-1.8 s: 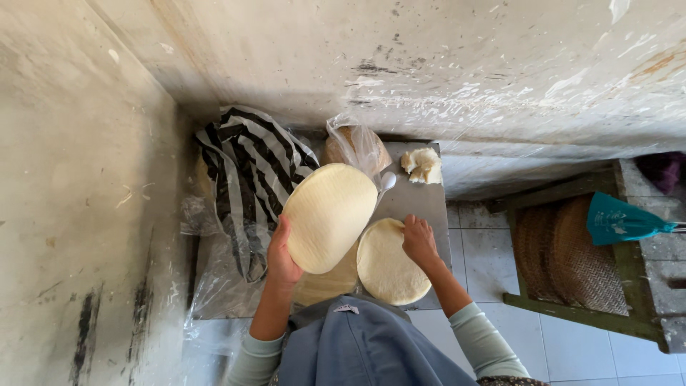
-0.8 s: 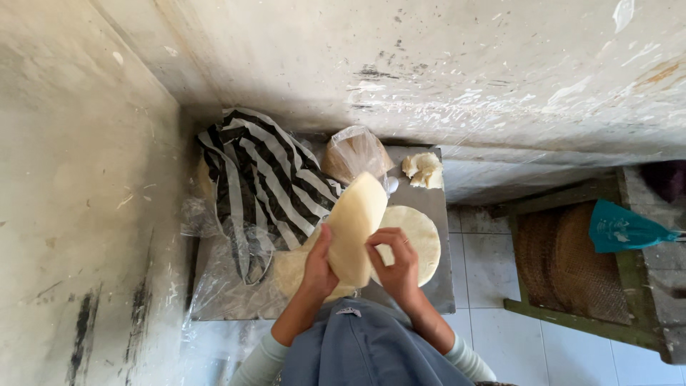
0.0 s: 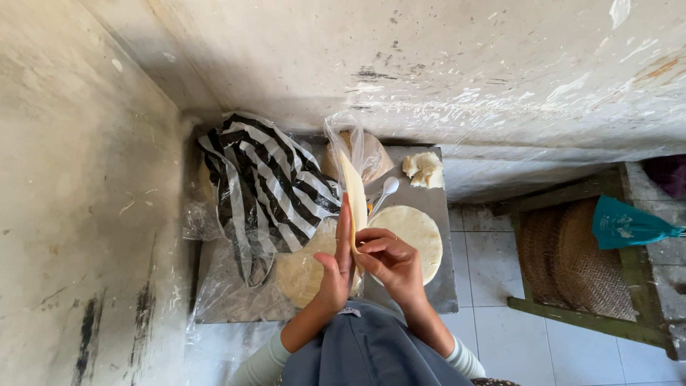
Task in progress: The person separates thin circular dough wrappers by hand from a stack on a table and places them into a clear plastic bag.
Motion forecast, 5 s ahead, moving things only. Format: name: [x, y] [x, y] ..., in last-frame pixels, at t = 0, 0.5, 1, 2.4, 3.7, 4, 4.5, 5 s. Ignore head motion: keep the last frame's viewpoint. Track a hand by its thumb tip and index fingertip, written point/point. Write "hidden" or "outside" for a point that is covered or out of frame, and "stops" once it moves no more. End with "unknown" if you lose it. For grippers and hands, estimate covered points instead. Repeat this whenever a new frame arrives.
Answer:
thin stack of round dough wrappers: [354, 204] [367, 208] [360, 270] [363, 251] [358, 245] [332, 238] [342, 272] [358, 294]
left hand: [318, 259]/[346, 205] [336, 273]/[365, 216] [341, 252]/[329, 217] [356, 249]/[356, 243] [338, 249]/[354, 242] [289, 246]/[309, 232] [325, 295]/[339, 280] [355, 326]/[357, 287]
right hand: [361, 259]/[359, 251] [371, 248]/[371, 229] [412, 253]/[402, 245] [372, 254]/[371, 247] [361, 247]/[362, 230] [386, 238]/[387, 237] [370, 272]/[363, 248] [372, 291]/[371, 283]

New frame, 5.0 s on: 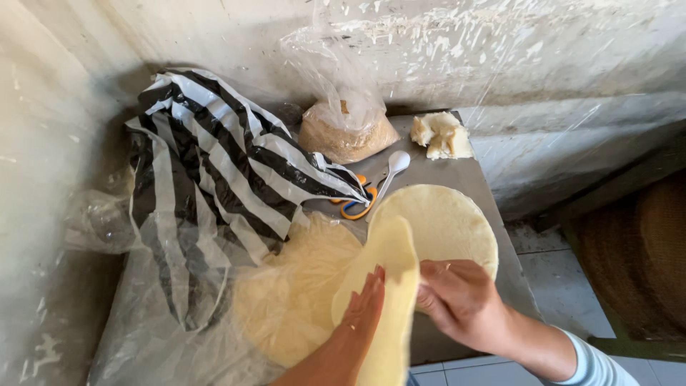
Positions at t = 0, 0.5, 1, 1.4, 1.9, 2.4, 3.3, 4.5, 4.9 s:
thin stack of round dough wrappers: [386, 295] [352, 335] [221, 324] [322, 216] [357, 191] [378, 198] [369, 204] [394, 176] [373, 153]
single round dough wrapper: hidden [462, 281] [564, 167] [446, 261] [452, 264] [441, 263] stops
left hand: [391, 359]/[382, 282] [280, 308]/[322, 284] [138, 328]/[182, 280] [256, 216]/[294, 175] [308, 178]/[344, 155] [319, 190]/[378, 177] [348, 226]/[352, 158] [378, 218]/[391, 176] [283, 173]/[320, 155]
right hand: [409, 285]/[405, 268] [488, 221]/[471, 228] [589, 131]/[561, 124] [446, 300]/[425, 274] [440, 320]/[426, 291] [368, 233]/[368, 222] [370, 247]/[374, 233] [394, 216]/[399, 184] [457, 167]/[440, 161]

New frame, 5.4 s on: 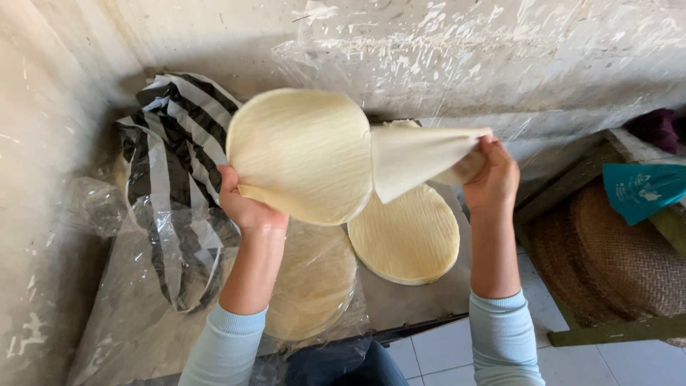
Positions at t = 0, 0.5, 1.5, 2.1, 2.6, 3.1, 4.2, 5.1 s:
thin stack of round dough wrappers: [300, 155] [305, 158] [334, 174] [345, 177] [341, 192] [353, 193] [353, 194] [344, 197]
single round dough wrapper: [420, 158] [417, 147] [383, 245] stops
left hand: [220, 169]/[248, 139] [221, 162]/[253, 137] [267, 160]/[306, 133] [294, 186]/[341, 139] [302, 192]/[339, 139] [335, 179]/[338, 146] [324, 172]/[322, 137] [309, 155]/[321, 151]
right hand: [491, 143]/[482, 135] [436, 185]/[422, 175] [393, 233]/[388, 221] [340, 205]/[339, 196] [341, 202]/[340, 197] [348, 194]/[346, 194] [371, 169]/[370, 168] [378, 167]/[385, 165]

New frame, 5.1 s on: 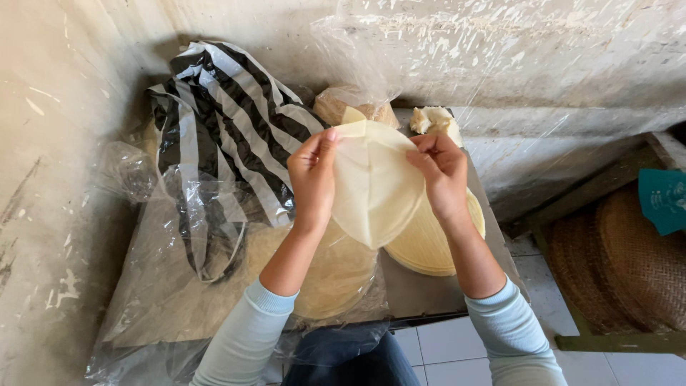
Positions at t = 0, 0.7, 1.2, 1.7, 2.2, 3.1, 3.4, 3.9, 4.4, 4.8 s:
thin stack of round dough wrappers: [372, 180] [397, 171] [369, 175] [385, 176] [367, 194] [360, 210] [356, 209] [349, 185] [353, 190] [365, 202]
left hand: [340, 134]/[352, 132] [367, 153]/[368, 139] [340, 142]/[352, 146] [341, 140]/[353, 141] [367, 154]/[362, 152] [375, 161]/[372, 157] [363, 152]/[362, 157] [318, 137]/[324, 145] [323, 140]/[328, 146] [362, 154]/[364, 161]
right hand: [409, 152]/[416, 151] [426, 142]/[436, 142] [413, 153]/[411, 139] [434, 136]/[430, 135] [410, 150]/[408, 149] [385, 178]/[404, 151] [382, 180]/[395, 162] [385, 165]/[403, 151] [381, 170]/[397, 153] [378, 177]/[388, 164]

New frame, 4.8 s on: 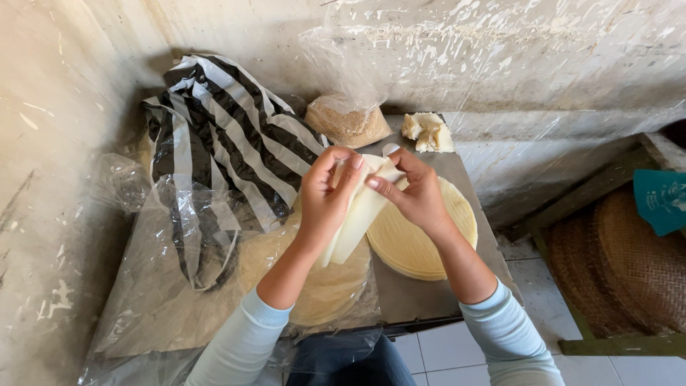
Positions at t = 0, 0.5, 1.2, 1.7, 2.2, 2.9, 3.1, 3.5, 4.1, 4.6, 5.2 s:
thin stack of round dough wrappers: [359, 206] [323, 161] [313, 171] [324, 177] [330, 184] [375, 214] [369, 216] [415, 180] [427, 226] stops
single round dough wrapper: hidden [433, 160] [424, 218] [420, 218] [418, 219] [418, 234] [418, 234] [418, 234] hidden hidden hidden
left hand: [355, 159]/[357, 165] [255, 128]/[267, 134] [277, 124]/[283, 127] [296, 128]/[305, 135] [314, 132]/[321, 140] [366, 174]/[373, 174] [371, 178]/[378, 177] [366, 160]/[363, 161] [385, 210]/[380, 191] [383, 204]/[378, 181] [298, 301]/[295, 269]
right hand: [371, 181]/[381, 169] [472, 122]/[463, 128] [407, 230]/[406, 214] [396, 214]/[400, 206] [380, 240]/[382, 225] [413, 221]/[405, 178] [408, 232]/[380, 171] [440, 167]/[440, 153] [438, 188]/[441, 187] [425, 186]/[428, 171] [344, 340]/[332, 319]

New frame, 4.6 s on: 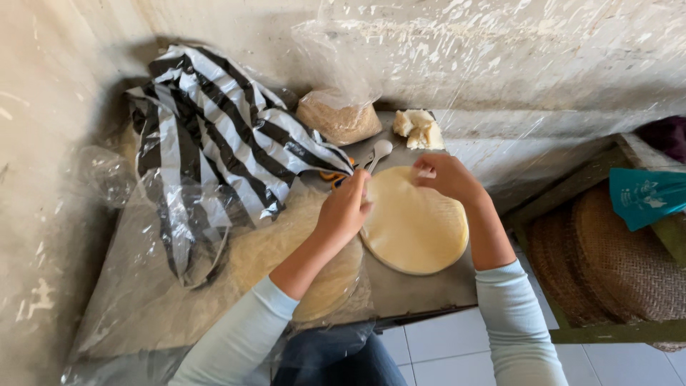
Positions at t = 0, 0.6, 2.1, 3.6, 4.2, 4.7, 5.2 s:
thick stack of round dough wrappers: [300, 266] [307, 273] outside [338, 365] outside outside [482, 378]
clear plastic bag: [311, 279] [308, 277] outside [358, 361] outside [281, 377] [206, 251]
black and white striped bag: [220, 142] [220, 142] [200, 152] [205, 148] stops
left hand: [373, 200]/[368, 177] [290, 301]/[285, 268] [224, 207]/[223, 190] outside/[297, 362] outside/[225, 382] [77, 344]/[140, 334] [154, 269]/[97, 265]
right hand: [415, 181]/[418, 166] [335, 337]/[323, 317] [501, 376]/[479, 370] [404, 385]/[405, 345] outside/[377, 370] [448, 367]/[440, 349] [528, 368]/[524, 355]

